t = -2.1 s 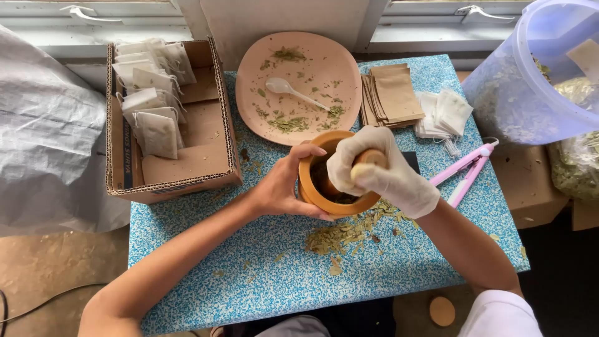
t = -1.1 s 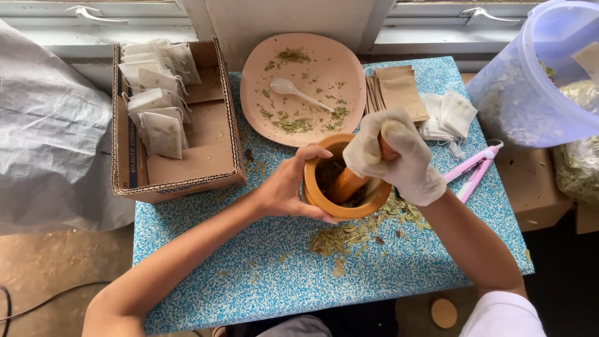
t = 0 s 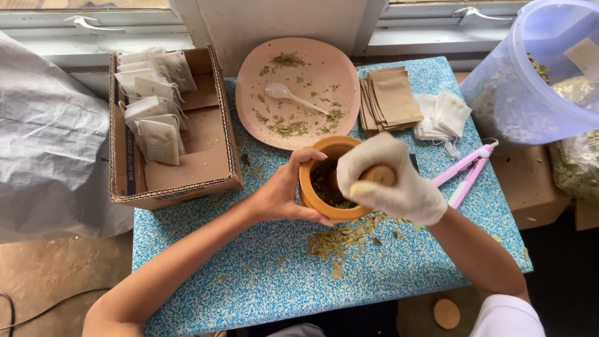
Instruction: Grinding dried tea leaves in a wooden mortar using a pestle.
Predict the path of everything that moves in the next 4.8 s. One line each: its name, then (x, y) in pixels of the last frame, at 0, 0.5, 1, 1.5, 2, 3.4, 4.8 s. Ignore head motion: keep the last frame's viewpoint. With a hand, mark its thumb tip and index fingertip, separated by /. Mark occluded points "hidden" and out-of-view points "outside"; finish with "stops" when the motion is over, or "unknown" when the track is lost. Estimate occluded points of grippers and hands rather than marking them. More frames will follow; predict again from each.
wooden pestle: (358, 178) (359, 176) (363, 164) (358, 179) (369, 188) (378, 182) (361, 177)
right hand: (343, 187)/(351, 201) (343, 182)/(351, 202) (371, 158)/(369, 181) (360, 175)/(364, 188) (410, 185)/(386, 204) (426, 156)/(390, 189) (385, 155)/(363, 184)

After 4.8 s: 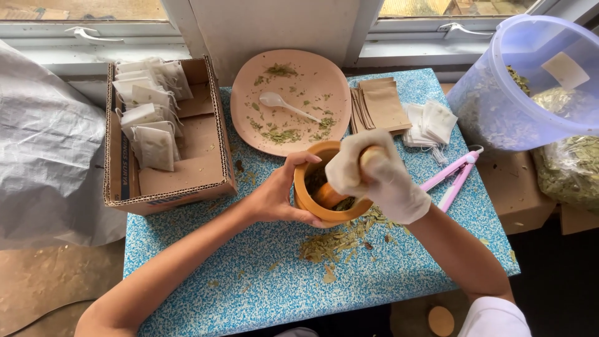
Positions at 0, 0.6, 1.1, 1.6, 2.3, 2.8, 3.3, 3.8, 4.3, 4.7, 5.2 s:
wooden pestle: (348, 179) (340, 188) (343, 190) (348, 177) (341, 190) (348, 175) (351, 175) (349, 189) (349, 200) (348, 201) (347, 195)
right hand: (370, 158)/(351, 187) (320, 207)/(332, 213) (317, 206)/(334, 216) (335, 175)/(347, 191) (319, 208)/(332, 213) (343, 162)/(350, 185) (344, 157)/(351, 183) (357, 177)/(352, 198) (354, 200)/(355, 220) (344, 210)/(350, 225) (328, 199)/(340, 216)

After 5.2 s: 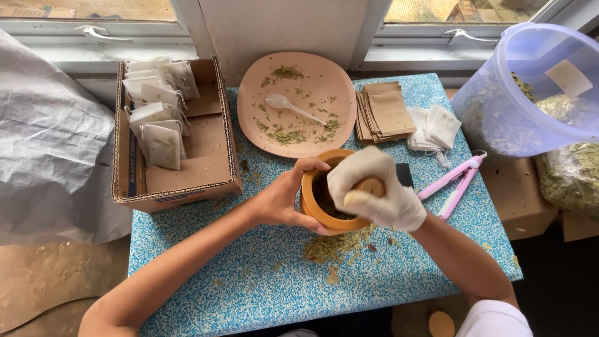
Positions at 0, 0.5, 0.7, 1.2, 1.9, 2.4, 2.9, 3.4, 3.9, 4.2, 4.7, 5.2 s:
wooden pestle: (356, 191) (360, 191) (355, 179) (357, 186) (360, 168) (359, 173) (361, 163) (353, 191) (346, 208) (344, 209) (344, 207) (347, 203)
left hand: (324, 233)/(325, 167) (324, 231)/(325, 168) (322, 231)/(324, 168) (326, 232)/(327, 166) (325, 231)/(325, 167) (325, 231)/(326, 166) (324, 229)/(326, 164) (325, 232)/(328, 163) (325, 231)/(327, 160) (326, 230)/(323, 156) (338, 274)/(311, 208) (327, 254)/(311, 208)
right hand: (337, 194)/(347, 212) (372, 176)/(363, 203) (353, 166)/(356, 188) (382, 162)/(359, 188) (389, 130)/(368, 162) (368, 158)/(364, 188) (388, 113)/(373, 148) (348, 208)/(354, 215) (315, 240)/(338, 238) (312, 243)/(333, 239) (310, 242)/(331, 235) (316, 222)/(328, 222)

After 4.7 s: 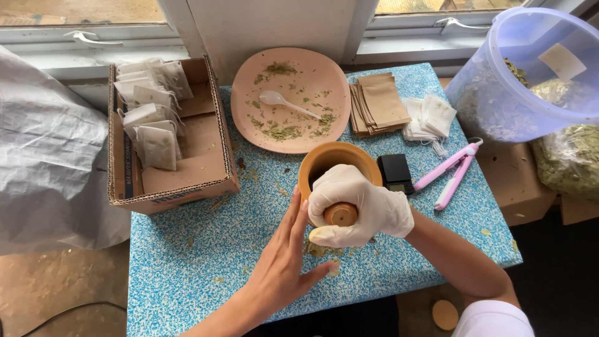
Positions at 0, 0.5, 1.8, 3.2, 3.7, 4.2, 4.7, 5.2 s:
wooden mortar: (340, 182) (340, 182) (340, 175) (342, 164) stops
wooden pestle: (340, 198) (343, 194) (352, 172) (364, 149) (360, 160) (360, 152) (352, 146) (347, 146)
left hand: (338, 266)/(308, 202) (326, 247)/(308, 201) (339, 218)/(307, 140) (339, 206)/(323, 124) (336, 208)/(323, 125) (336, 202)/(322, 121) (337, 205)/(324, 124) (336, 207)/(324, 125)
right hand: (308, 235)/(328, 227) (312, 214)/(324, 214) (347, 190)/(348, 188) (370, 134)/(376, 148) (352, 156)/(358, 167) (348, 148)/(360, 159) (358, 115)/(361, 137) (325, 138)/(337, 155)

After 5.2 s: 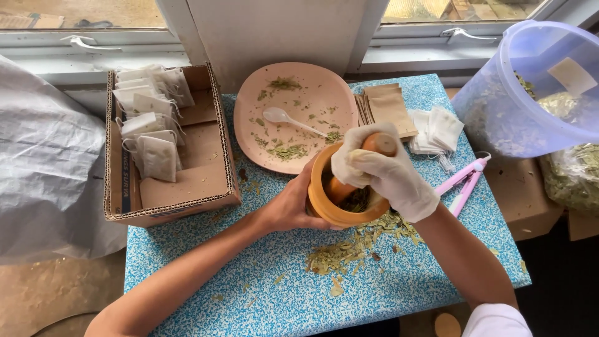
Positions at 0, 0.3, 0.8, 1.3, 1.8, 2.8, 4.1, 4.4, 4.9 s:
wooden mortar: (349, 184) (348, 185) (344, 187) (341, 197) stops
wooden pestle: (358, 168) (358, 172) (357, 175) (357, 185) (348, 186) (346, 197) (349, 197) (350, 195) (351, 187)
left hand: (343, 226)/(331, 140) (340, 223)/(329, 140) (332, 228)/(326, 144) (325, 244)/(329, 163) (327, 243)/(329, 166) (336, 246)/(306, 153) (338, 242)/(314, 156) stops
right hand: (336, 160)/(348, 176) (336, 166)/(349, 179) (333, 181)/(349, 184) (345, 191)/(356, 194) (334, 186)/(343, 191) (322, 215)/(337, 210) (325, 215)/(342, 208) (323, 219)/(342, 209) (327, 190)/(343, 192)

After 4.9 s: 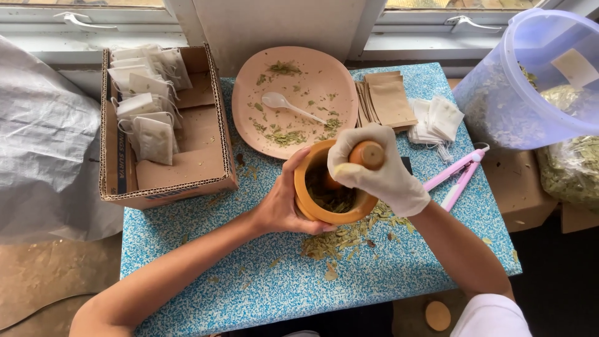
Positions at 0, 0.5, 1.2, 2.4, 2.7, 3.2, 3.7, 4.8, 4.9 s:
wooden pestle: (349, 169) (348, 182) (351, 173) (346, 178) (345, 179) (352, 161) (349, 167) (362, 174) (352, 176)
right hand: (324, 171)/(341, 175) (341, 208)/(347, 200) (333, 173)/(348, 178) (342, 182)/(342, 187) (328, 195)/(338, 189) (356, 151)/(353, 158) (319, 162)/(331, 169) (388, 171)/(363, 176) (335, 199)/(343, 190)

